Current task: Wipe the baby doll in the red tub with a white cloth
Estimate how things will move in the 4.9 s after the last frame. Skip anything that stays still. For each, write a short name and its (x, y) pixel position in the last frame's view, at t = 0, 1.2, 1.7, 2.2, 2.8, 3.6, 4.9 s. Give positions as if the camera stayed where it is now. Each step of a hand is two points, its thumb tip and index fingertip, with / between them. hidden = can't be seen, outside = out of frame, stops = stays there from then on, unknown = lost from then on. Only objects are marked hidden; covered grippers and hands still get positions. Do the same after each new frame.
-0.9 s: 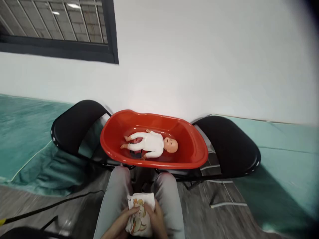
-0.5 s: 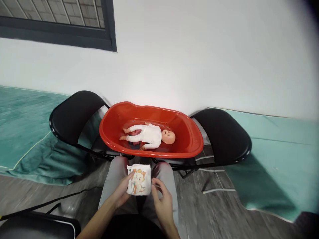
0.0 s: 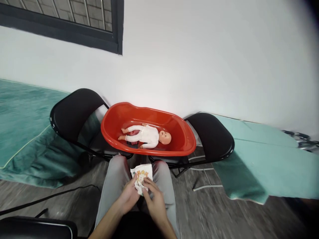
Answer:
white cloth with cartoon print: (142, 178) (135, 179) (130, 175) (128, 171) (149, 170) (177, 168) (169, 136)
right hand: (143, 188)/(141, 183) (138, 182)/(137, 181) (136, 167)/(140, 159) (136, 160)/(135, 163) (156, 167)/(155, 163) (181, 165)/(174, 162) (167, 139)/(168, 134)

